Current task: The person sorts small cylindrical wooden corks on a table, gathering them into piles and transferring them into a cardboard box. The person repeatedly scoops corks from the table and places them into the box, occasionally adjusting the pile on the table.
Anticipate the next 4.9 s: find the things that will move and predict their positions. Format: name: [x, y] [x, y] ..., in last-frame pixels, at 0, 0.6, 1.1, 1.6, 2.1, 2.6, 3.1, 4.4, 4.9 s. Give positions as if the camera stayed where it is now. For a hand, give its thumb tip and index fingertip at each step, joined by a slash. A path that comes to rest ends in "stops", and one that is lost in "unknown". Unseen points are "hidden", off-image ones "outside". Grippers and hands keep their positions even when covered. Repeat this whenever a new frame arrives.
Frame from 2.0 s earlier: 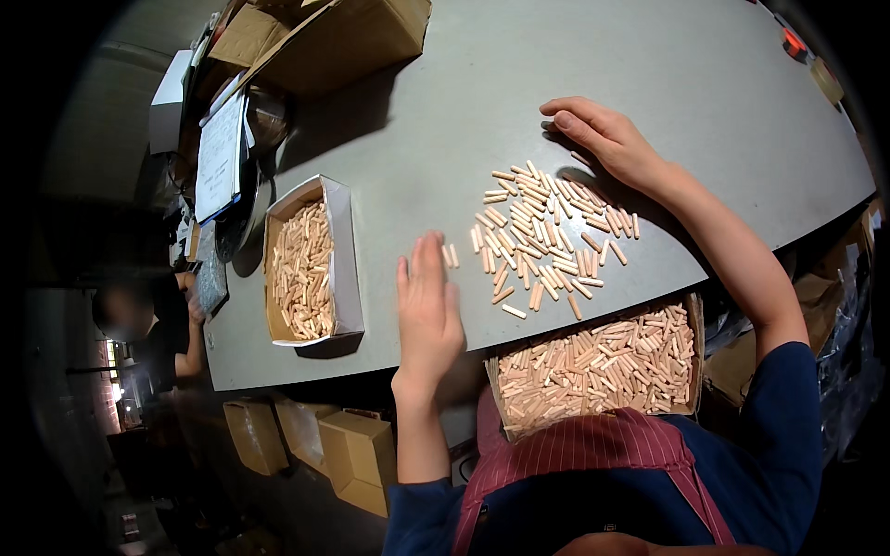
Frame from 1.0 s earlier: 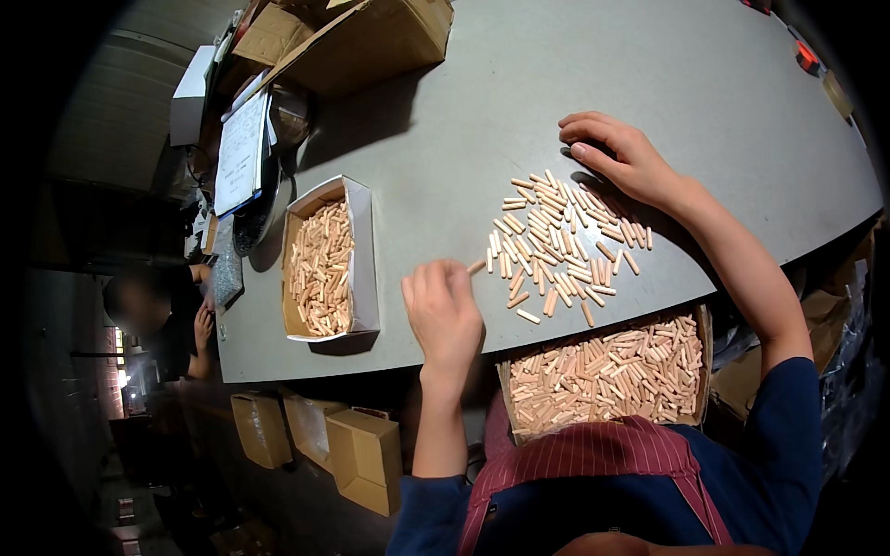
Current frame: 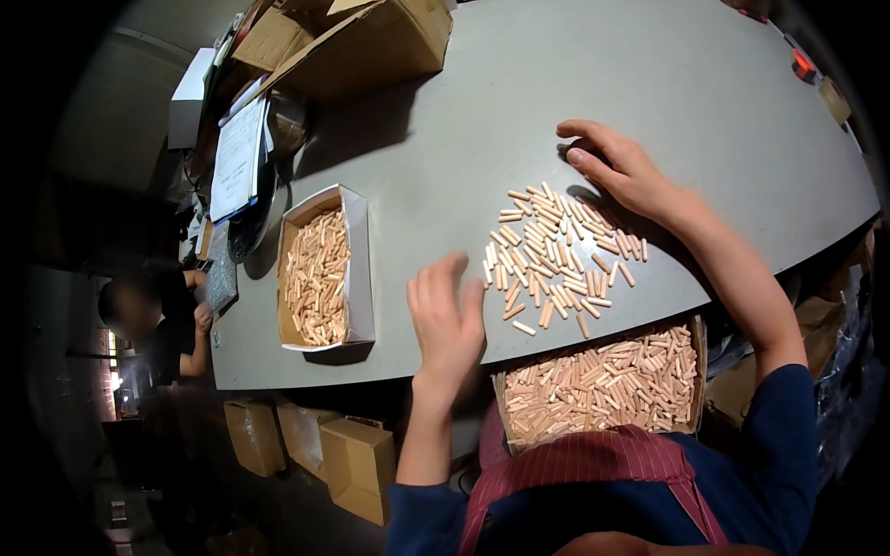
pile of small wooden corks: [559, 254] [574, 257] [571, 264] [564, 262] [569, 271] [576, 260] [575, 259] [590, 248] [593, 247]
left hand: [474, 283]/[459, 257] [544, 284]/[545, 215] [569, 332]/[555, 254] [469, 308]/[480, 264] [492, 343]/[511, 309] [510, 308]/[511, 253] [517, 330]/[530, 290] [549, 368]/[579, 325] [567, 265]/[566, 249]
right hand: [573, 152]/[563, 131] [578, 137]/[562, 138] [574, 145]/[562, 148] stops

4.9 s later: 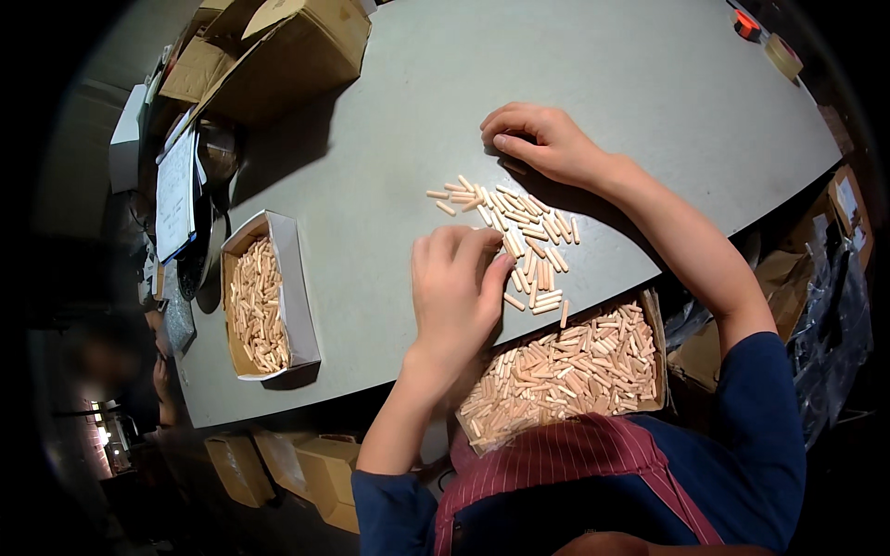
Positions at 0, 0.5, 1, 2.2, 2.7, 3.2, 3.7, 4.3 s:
small reddish wooden cork: hidden hidden hidden [504, 247] [483, 252] hidden hidden hidden
left hand: [498, 258]/[494, 242] [479, 261]/[467, 255] [339, 308]/[324, 286] [486, 254]/[484, 249] [467, 253]/[469, 257] [435, 215]/[425, 173] [483, 283]/[486, 226] [492, 227]/[490, 176]
right hand: [497, 140]/[489, 139] [497, 143]/[485, 134] [501, 140]/[487, 130] [499, 139]/[487, 126] [506, 136]/[488, 123] [506, 166]/[465, 148] [535, 202]/[499, 173] [586, 208]/[554, 161]

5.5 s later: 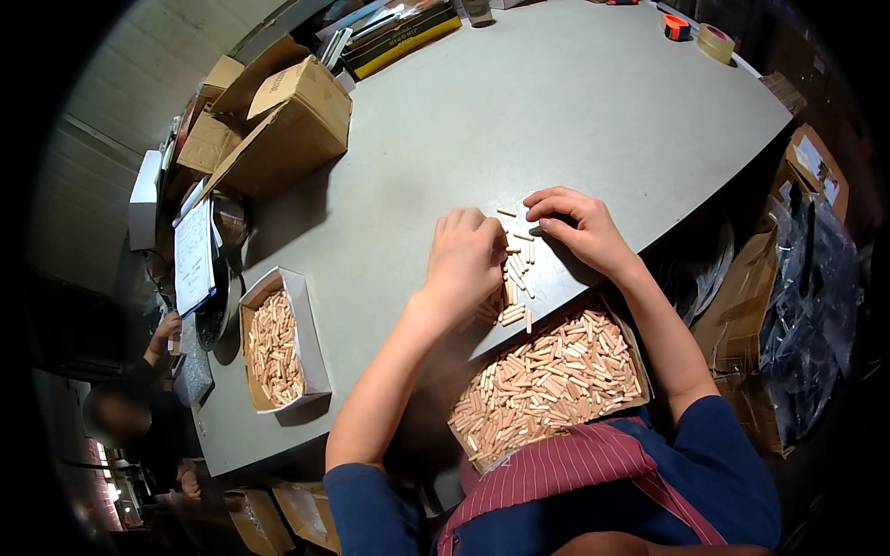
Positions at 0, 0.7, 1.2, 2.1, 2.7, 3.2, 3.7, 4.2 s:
pile of small wooden corks: [512, 270] [512, 270] [512, 270] [512, 270] [512, 270] [512, 270] [493, 281] [527, 334]
left hand: [495, 252]/[497, 242] [255, 374]/[250, 369] [454, 237]/[458, 224] [284, 355]/[279, 345] [441, 270]/[443, 239] [424, 309]/[422, 270] [455, 285]/[440, 244] [509, 352]/[508, 300]
right hand: [545, 225]/[533, 219] [538, 215]/[521, 205] [546, 215]/[536, 210] [561, 251]/[529, 244] [596, 275]/[573, 267] [571, 247]/[550, 237] [522, 246]/[499, 216] [544, 304]/[515, 285]

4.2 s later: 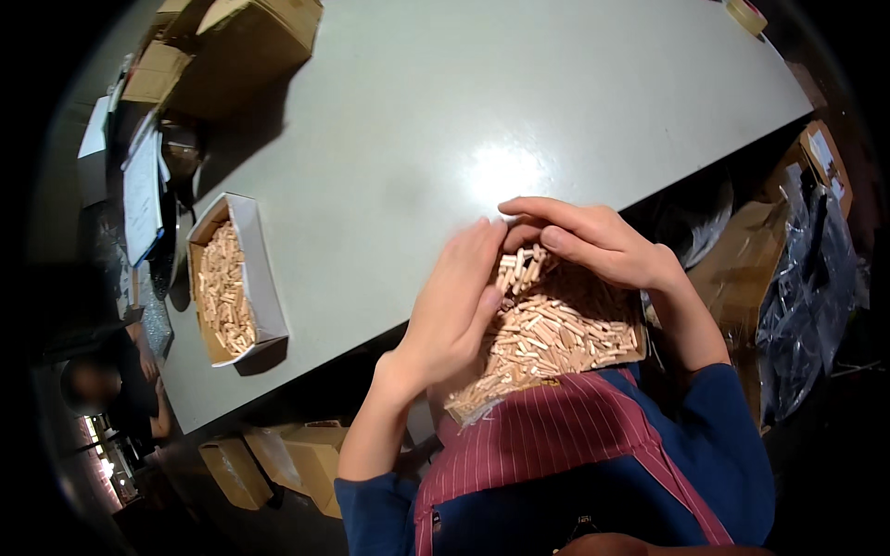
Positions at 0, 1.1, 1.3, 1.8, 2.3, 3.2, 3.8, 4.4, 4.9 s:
large cardboard box of wooden corks: [545, 331] [525, 324] [524, 323] [522, 326] [550, 344] [507, 169] [480, 135] [470, 132] [470, 132]
left hand: [496, 291]/[497, 227] [409, 357]/[438, 330] [415, 351]/[439, 325] [412, 357]/[437, 324] [400, 379]/[448, 338] [325, 166]/[394, 152] [302, 134]/[340, 124] [388, 240]/[398, 198] [422, 252]/[398, 215]
right hand: [545, 236]/[507, 209] [631, 266]/[608, 240] [629, 259]/[603, 235] [627, 261]/[601, 236] [693, 262]/[650, 251] [651, 98]/[612, 91] [601, 41]/[607, 29] [520, 150]/[519, 134] [523, 162]/[510, 149]

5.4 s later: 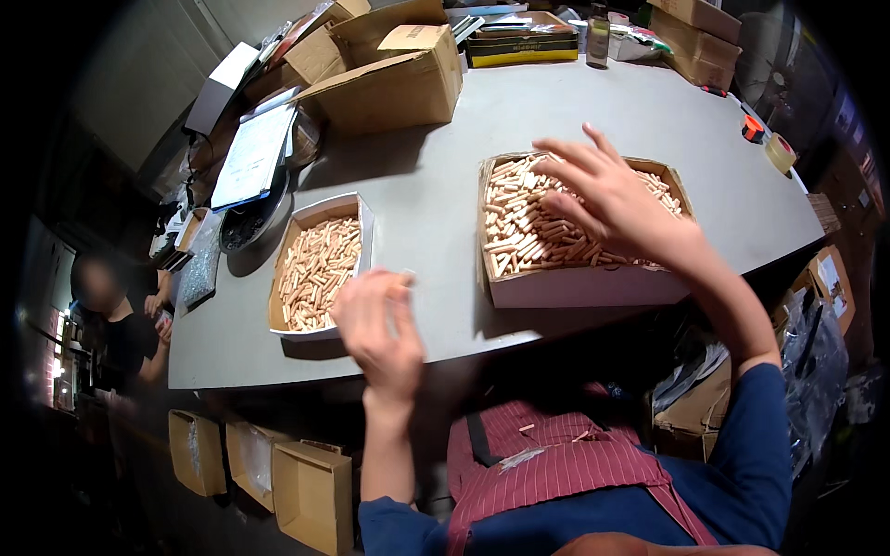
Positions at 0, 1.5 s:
left hand: [403, 289]/[405, 282] [351, 424]/[350, 410]
right hand: [550, 200]/[540, 169] [586, 307]/[553, 215]

